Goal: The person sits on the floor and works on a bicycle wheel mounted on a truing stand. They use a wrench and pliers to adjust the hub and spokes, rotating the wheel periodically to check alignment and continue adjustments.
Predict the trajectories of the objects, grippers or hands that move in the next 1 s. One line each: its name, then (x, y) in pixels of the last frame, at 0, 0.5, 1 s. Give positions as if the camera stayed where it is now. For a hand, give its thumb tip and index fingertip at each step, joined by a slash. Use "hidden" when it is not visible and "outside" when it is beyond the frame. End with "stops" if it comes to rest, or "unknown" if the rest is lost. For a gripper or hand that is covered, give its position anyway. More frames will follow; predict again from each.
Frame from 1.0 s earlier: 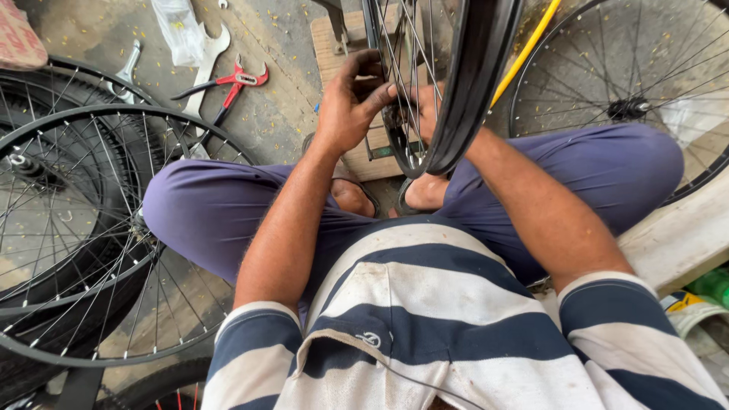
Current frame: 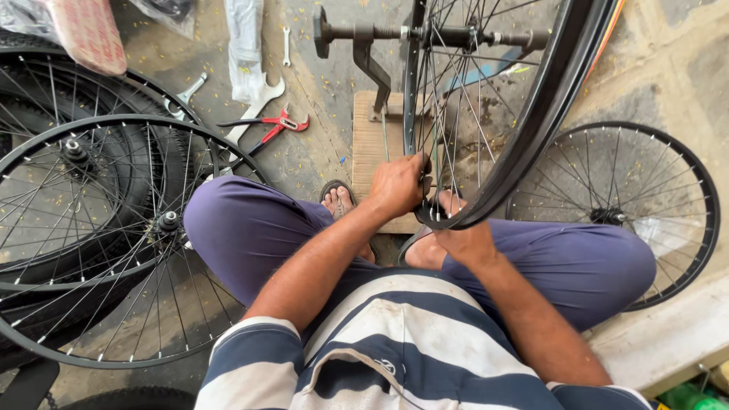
black spoked bicycle wheel without tire: (501, 91) (513, 127) (514, 136)
left hand: (430, 178)/(422, 167) (431, 190)/(435, 175) (445, 193)/(435, 173)

